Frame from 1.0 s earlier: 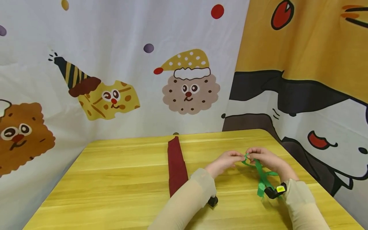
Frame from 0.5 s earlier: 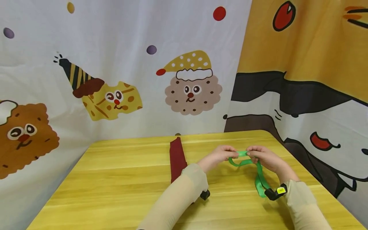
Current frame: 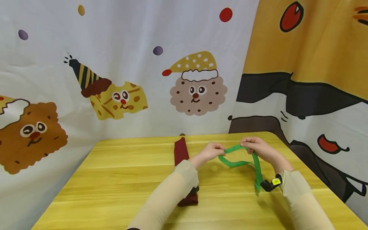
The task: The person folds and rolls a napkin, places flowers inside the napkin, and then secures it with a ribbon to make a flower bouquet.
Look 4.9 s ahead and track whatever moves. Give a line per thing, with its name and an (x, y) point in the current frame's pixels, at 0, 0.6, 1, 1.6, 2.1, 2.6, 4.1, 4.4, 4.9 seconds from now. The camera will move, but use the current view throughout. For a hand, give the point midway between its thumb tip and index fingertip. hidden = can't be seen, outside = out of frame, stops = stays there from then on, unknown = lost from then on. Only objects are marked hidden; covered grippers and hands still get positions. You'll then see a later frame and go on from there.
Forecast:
green ribbon: (231, 149) (211, 142) (197, 142) (184, 141) (181, 143) (179, 146) (181, 163) stops
left hand: (228, 153) (204, 146) (185, 144) (160, 145) (145, 148) (130, 154) (121, 170) stops
right hand: (243, 146) (230, 137) (226, 139) (220, 138) (219, 139) (220, 142) (231, 157) stops

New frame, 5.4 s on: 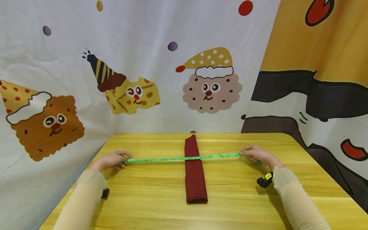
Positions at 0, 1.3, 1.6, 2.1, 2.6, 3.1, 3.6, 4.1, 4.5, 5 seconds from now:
green ribbon: (190, 158) (188, 159) (187, 158) (187, 153) (186, 151) (185, 138) (186, 132) stops
left hand: (129, 159) (130, 162) (131, 159) (128, 154) (127, 152) (127, 141) (127, 134) (133, 131) (137, 129) (140, 125)
right hand: (242, 155) (246, 157) (246, 157) (246, 151) (246, 151) (245, 137) (245, 131) (240, 129) (237, 127) (236, 123)

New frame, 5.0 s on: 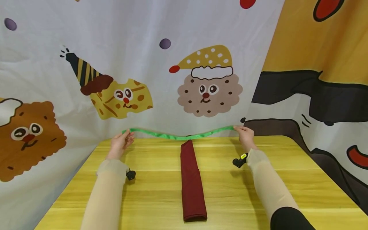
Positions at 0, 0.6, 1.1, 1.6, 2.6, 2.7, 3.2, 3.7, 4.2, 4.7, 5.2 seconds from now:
left hand: (130, 130) (136, 132) (134, 141) (130, 144) (132, 145) (132, 144) (132, 142) (130, 145) (133, 143) (132, 147) (132, 149)
right hand: (235, 127) (234, 128) (232, 139) (232, 141) (237, 139) (238, 138) (236, 140) (237, 142) (239, 137) (237, 139) (238, 141)

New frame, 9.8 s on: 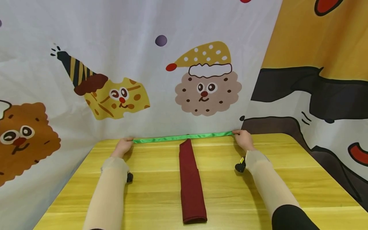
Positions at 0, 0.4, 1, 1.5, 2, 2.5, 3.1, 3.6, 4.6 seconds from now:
left hand: (133, 140) (134, 140) (131, 145) (131, 145) (131, 146) (131, 147) (129, 148) (132, 148) (133, 145)
right hand: (236, 134) (237, 136) (236, 137) (236, 138) (236, 139) (234, 141) (235, 143) (238, 143) (234, 143)

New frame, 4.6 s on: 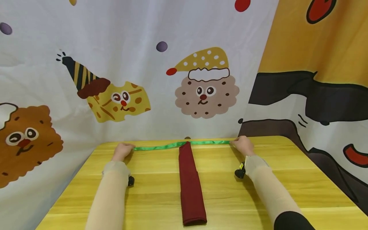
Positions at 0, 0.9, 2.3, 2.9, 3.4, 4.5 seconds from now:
left hand: (134, 147) (130, 145) (128, 149) (126, 152) (125, 151) (122, 155)
right hand: (233, 145) (231, 142) (239, 143) (244, 141) (243, 142) (246, 147)

